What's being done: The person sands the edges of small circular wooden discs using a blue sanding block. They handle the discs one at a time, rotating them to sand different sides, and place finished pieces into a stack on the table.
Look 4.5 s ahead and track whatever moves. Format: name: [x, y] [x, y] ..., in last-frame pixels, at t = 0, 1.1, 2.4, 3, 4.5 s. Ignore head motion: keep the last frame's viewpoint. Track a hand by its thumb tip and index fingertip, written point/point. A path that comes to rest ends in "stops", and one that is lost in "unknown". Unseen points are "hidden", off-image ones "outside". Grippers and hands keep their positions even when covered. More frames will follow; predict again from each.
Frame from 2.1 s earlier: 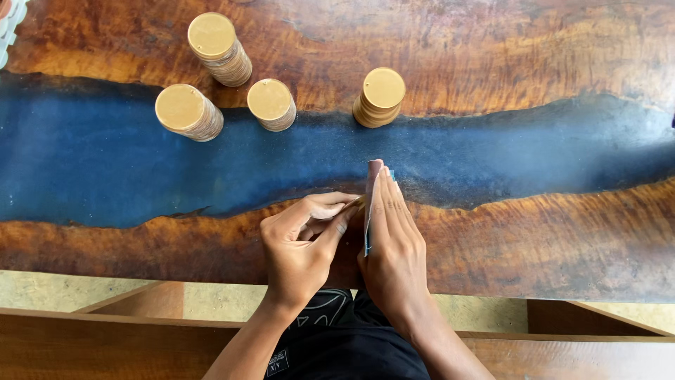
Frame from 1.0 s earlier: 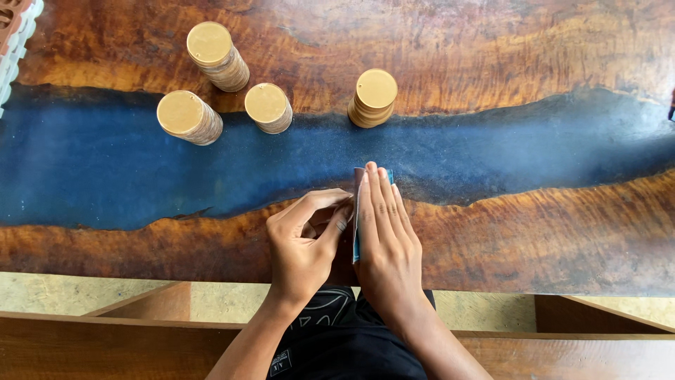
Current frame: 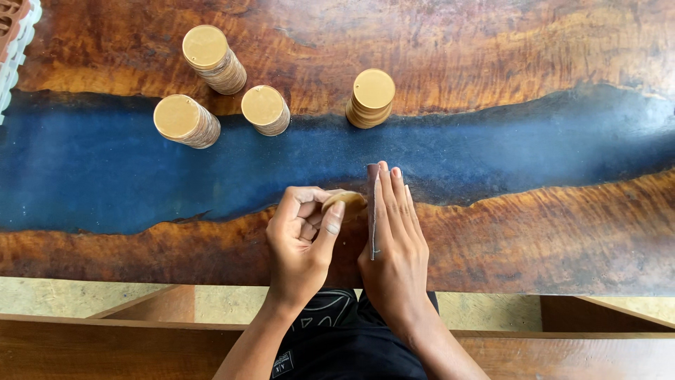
folded sandpaper with blue backing: [373, 209] [363, 215] [335, 215] [408, 201] [421, 199]
small round wooden disc: [345, 203] [350, 198] hidden [356, 212] [345, 209]
left hand: [339, 207]/[333, 202] [304, 189]/[349, 172] [284, 185]/[342, 171] [371, 224]/[365, 195] [323, 198]/[351, 183]
right hand: [377, 214]/[376, 174] [382, 229]/[359, 182] [345, 225]/[325, 183] [429, 225]/[409, 166] [437, 228]/[419, 164]

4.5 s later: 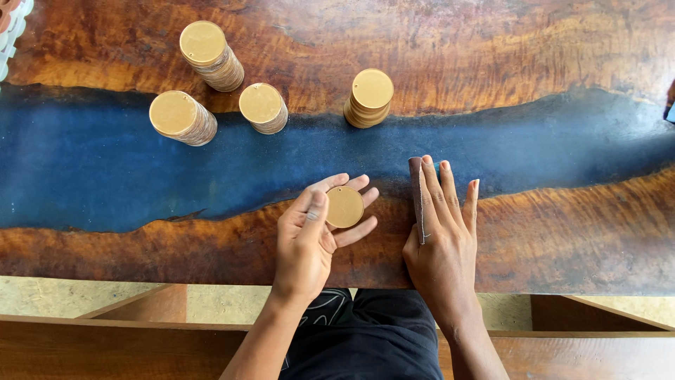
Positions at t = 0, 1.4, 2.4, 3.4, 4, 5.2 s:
folded sandpaper with blue backing: [418, 198] [421, 197] [420, 196] [422, 197] [410, 210] [374, 220]
small round wooden disc: [343, 207] [256, 95] stops
small round wooden disc: [372, 89] [372, 89] [372, 89] [373, 93] [360, 189] [355, 211]
left hand: [321, 196]/[348, 182] [258, 84]/[259, 71] [381, 120]/[380, 81] [386, 105]/[368, 65] [353, 196]/[348, 146] [359, 215]/[361, 204]
right hand: [432, 227]/[416, 164] [435, 231]/[421, 162] [435, 230]/[422, 162] [428, 223]/[420, 160] [394, 220]/[407, 186] [376, 227]/[369, 182]

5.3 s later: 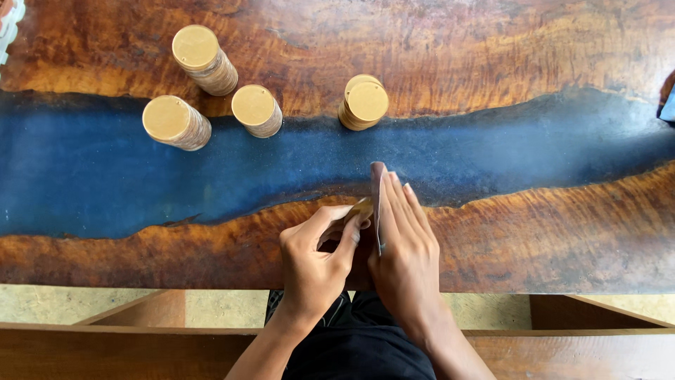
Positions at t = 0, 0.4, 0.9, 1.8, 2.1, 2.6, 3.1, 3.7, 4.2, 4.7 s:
folded sandpaper with blue backing: [378, 206] [374, 201] [371, 211] [359, 223] [372, 207] [387, 215] [367, 229] [383, 213] [376, 225] [348, 242]
small round wooden disc: [359, 211] [355, 209] [354, 209] [354, 207] [354, 207] [354, 213] [348, 214] [357, 213] [346, 207] [349, 208]
left hand: [358, 216]/[361, 211] [358, 216]/[357, 215] [354, 216]/[354, 212] [353, 216]/[351, 214] [356, 213]/[354, 215] [361, 216]/[358, 224] [355, 219]/[354, 214] [364, 221]/[359, 231] [345, 214]/[351, 199] [347, 214]/[347, 239]
right hand: [375, 214]/[379, 172] [374, 211]/[376, 167] [371, 213]/[369, 174] [371, 239]/[348, 188] [375, 219]/[375, 172] [392, 226]/[389, 178] [382, 256]/[361, 198] [383, 222]/[382, 179] [394, 243]/[376, 189] [357, 257]/[339, 214]

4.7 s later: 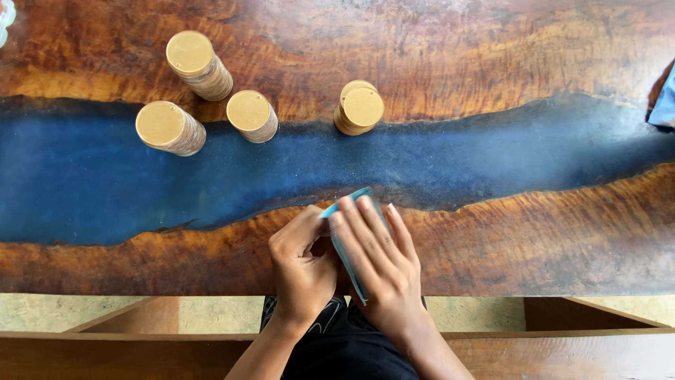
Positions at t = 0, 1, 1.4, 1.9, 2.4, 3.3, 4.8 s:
folded sandpaper with blue backing: [345, 247] [384, 220] [371, 223] [364, 237] [338, 245] [357, 240] [354, 219]
small round wooden disc: [346, 213] [354, 215] [350, 221] [345, 227] hidden hidden [338, 205]
left hand: [343, 219]/[344, 243] [355, 220]/[359, 210] [359, 223]/[355, 225] [356, 226]/[355, 221] [344, 223]/[328, 249] [350, 217]/[340, 234] [332, 208]/[336, 184]
right hand: [354, 262]/[336, 218] [396, 240]/[386, 188] [380, 227]/[372, 186] [377, 259]/[357, 205] [345, 260]/[328, 218] [367, 260]/[350, 212] [365, 250]/[360, 184]

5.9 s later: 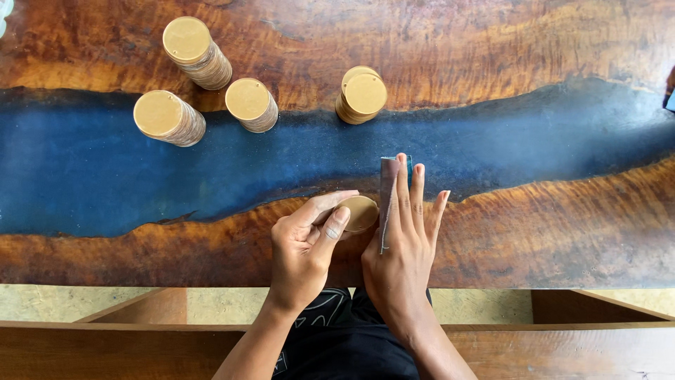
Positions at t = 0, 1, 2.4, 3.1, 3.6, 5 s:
folded sandpaper with blue backing: [388, 201] [418, 203] [350, 210] [339, 219] [339, 228] [404, 223]
small round wooden disc: [356, 214] [352, 217] [334, 194] hidden hidden [336, 205]
left hand: [346, 212]/[355, 195] [345, 212]/[358, 196] [289, 190]/[336, 172] [305, 192]/[359, 182] [296, 192]/[358, 194] [327, 187]/[346, 181]
right hand: [377, 211]/[396, 164] [402, 219]/[428, 170] [345, 222]/[350, 178] [359, 237]/[335, 190] [359, 240]/[331, 200] [417, 245]/[394, 204]

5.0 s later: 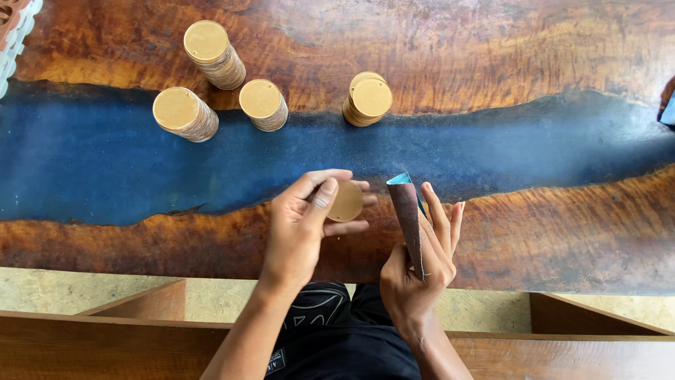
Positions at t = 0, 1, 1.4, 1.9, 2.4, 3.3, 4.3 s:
small round wooden disc: [343, 201] [258, 90] [261, 98] stops
left hand: [335, 184]/[353, 179] [286, 94]/[243, 44] [286, 105]/[270, 69] [287, 98]/[277, 78] [376, 124]/[380, 80] [388, 116]/[369, 71] [372, 75]/[353, 41]

